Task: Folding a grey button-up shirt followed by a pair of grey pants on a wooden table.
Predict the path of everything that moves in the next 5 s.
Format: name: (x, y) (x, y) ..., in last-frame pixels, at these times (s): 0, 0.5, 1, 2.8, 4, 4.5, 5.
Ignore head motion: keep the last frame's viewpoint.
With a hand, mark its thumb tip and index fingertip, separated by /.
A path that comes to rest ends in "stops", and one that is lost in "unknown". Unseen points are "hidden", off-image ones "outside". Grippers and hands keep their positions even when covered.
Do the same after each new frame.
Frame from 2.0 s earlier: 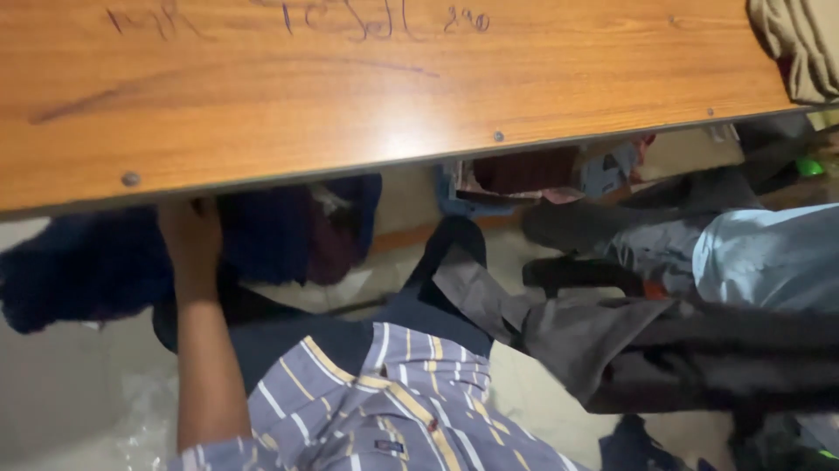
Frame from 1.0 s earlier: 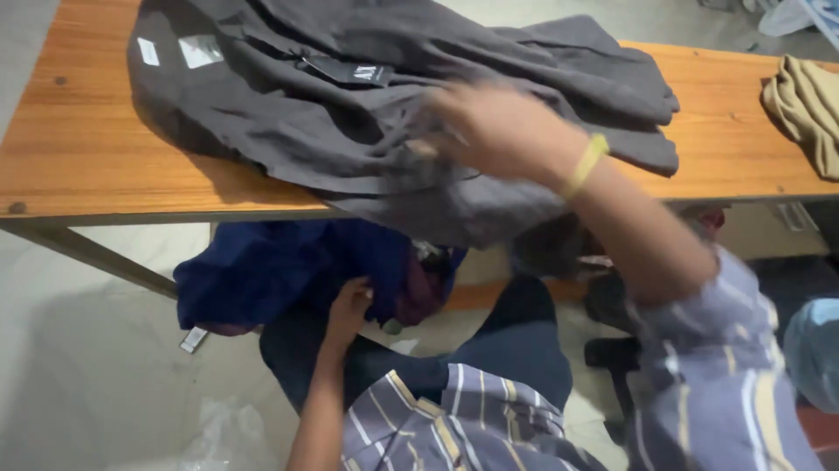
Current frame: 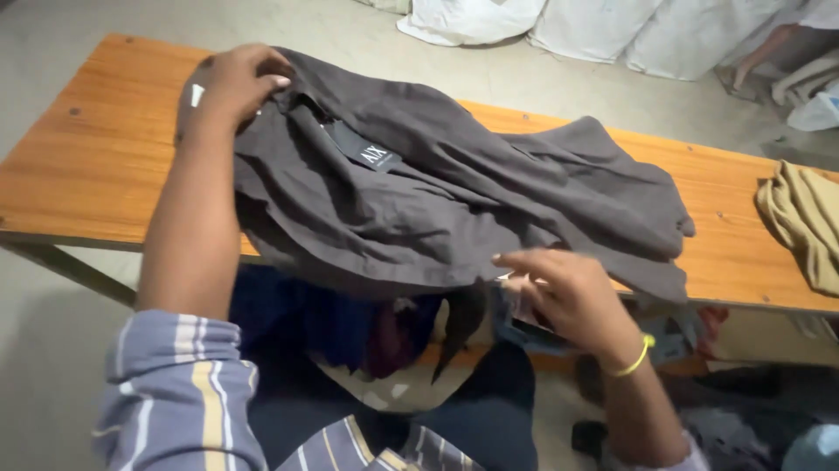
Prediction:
grey button-up shirt: (439, 183) (436, 187) (416, 184) (402, 203) (443, 212) (403, 219) (424, 214)
left hand: (288, 87)/(289, 65) (278, 69)/(289, 55) (250, 6)/outside (226, 59)/(249, 72) (206, 18)/(229, 40) (282, 91)/(269, 42) (266, 38)/(262, 32)
right hand: (509, 287)/(495, 257) (570, 151)/(558, 133) (455, 98)/(457, 84) (774, 133)/(749, 117) unknown

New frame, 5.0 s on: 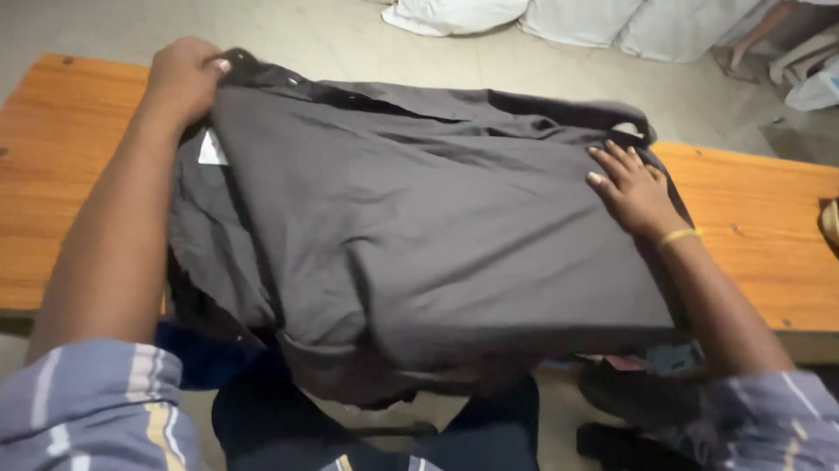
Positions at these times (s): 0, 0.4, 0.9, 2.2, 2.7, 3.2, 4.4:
grey button-up shirt: (419, 229) (427, 243) (428, 249) (393, 209) (392, 235) (389, 251) (396, 234)
left hand: (224, 63)/(219, 55) (195, 22)/(209, 1) (203, 14)/outside (81, 21)/(120, 8) unknown
right hand: (592, 181)/(593, 150) (598, 139)/(593, 134) (298, 65)/(288, 37) unknown

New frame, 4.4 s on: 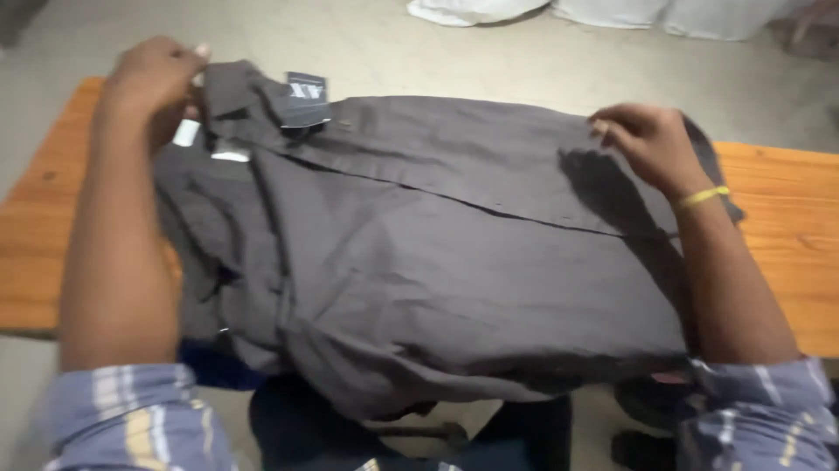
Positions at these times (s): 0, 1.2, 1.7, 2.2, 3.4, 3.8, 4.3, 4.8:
grey button-up shirt: (426, 242) (416, 233) (401, 240) (386, 248) (409, 252) (404, 254) (369, 249) (391, 243)
left hand: (203, 55)/(191, 65) (204, 100)/(214, 89) (169, 119)/(187, 111) (186, 117)/(184, 91) (247, 144)/(260, 114) (249, 140)/(256, 96) (209, 97)/(202, 84) (329, 173)/(355, 136)

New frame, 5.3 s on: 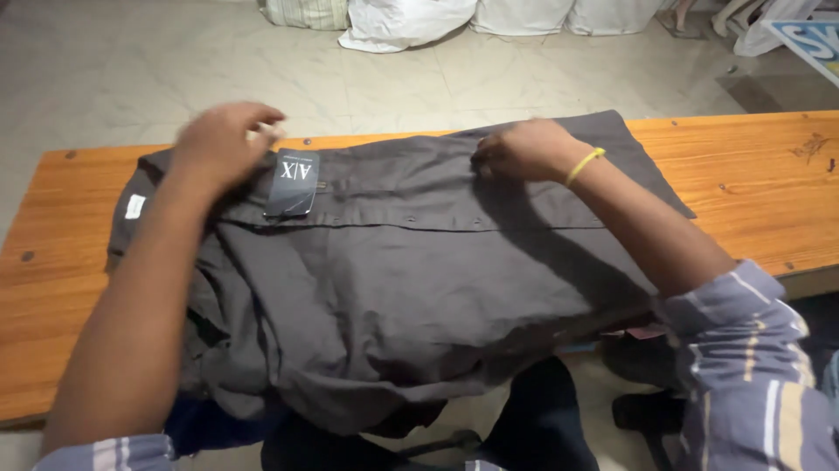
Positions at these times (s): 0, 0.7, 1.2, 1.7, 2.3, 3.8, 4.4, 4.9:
grey button-up shirt: (400, 268) (435, 274) (402, 271) (446, 269) (446, 269) (441, 266) (440, 284) (442, 283)
left hand: (282, 137)/(279, 122) (263, 175)/(252, 125) (242, 179)/(230, 143) (248, 223)/(245, 193) (266, 426)/(231, 420) (231, 335)/(214, 336) (110, 328)/(96, 347) unknown
right hand: (481, 176)/(471, 156) (542, 170)/(543, 135) (653, 112)/(643, 104) (706, 81)/(684, 91) (613, 436)/(582, 435) (273, 361)/(282, 343) (520, 436)/(514, 411) outside

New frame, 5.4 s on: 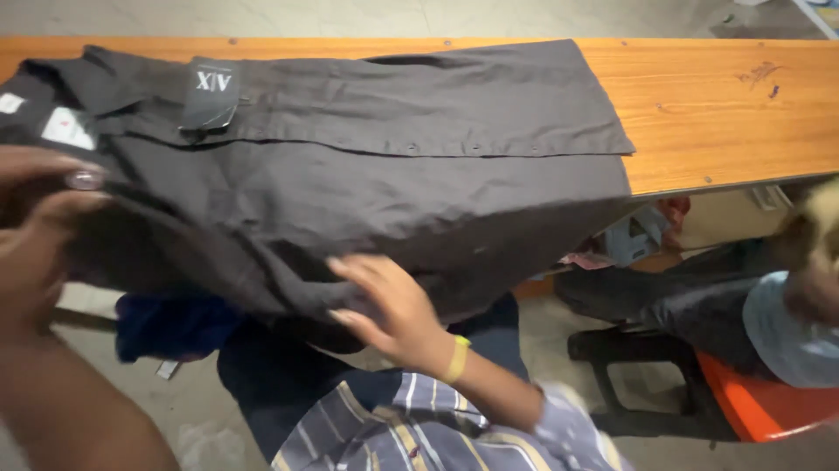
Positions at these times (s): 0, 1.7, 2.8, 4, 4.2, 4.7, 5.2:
grey button-up shirt: (321, 183) (333, 206) (359, 209) (327, 177) (321, 182) (338, 196) (336, 182)
right hand: (338, 319)/(337, 262) (384, 273)/(379, 249) (679, 165)/(657, 148) (652, 87)/(638, 93) (691, 139)/(687, 148) (629, 147)/(637, 151) (601, 151)/(599, 138)

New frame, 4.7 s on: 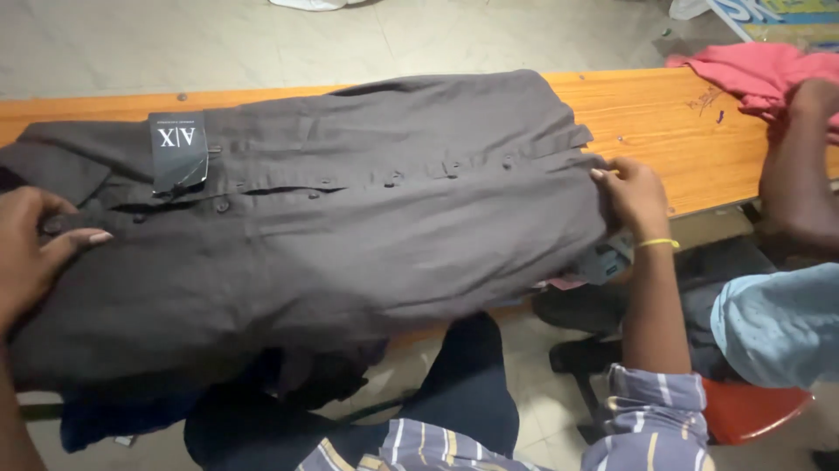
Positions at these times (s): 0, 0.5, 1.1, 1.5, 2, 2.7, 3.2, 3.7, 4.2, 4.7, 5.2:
grey button-up shirt: (315, 222) (312, 210) (318, 208) (333, 212) (357, 211) (366, 203) (362, 202) (368, 202) (365, 202) (360, 205) (357, 208)
left hand: (103, 237)/(63, 219) (58, 210)/(20, 212) (45, 200)/(25, 198) (54, 208)/(31, 208) (46, 192)/(25, 197) (83, 200)/(50, 201) (87, 193)/(65, 199) (82, 183)/(72, 196) (78, 178)/(73, 187) (61, 176)/(59, 187) (57, 193)/(62, 184)
right hand: (593, 171)/(599, 174) (569, 176)/(567, 164) (266, 164)/(251, 149) (85, 165)/(104, 156) (111, 180)/(79, 136) (124, 188)/(80, 142) (100, 180)/(65, 141) (107, 178)/(91, 143) (102, 183)/(72, 144) (100, 179)/(60, 145) (85, 172)/(72, 176)

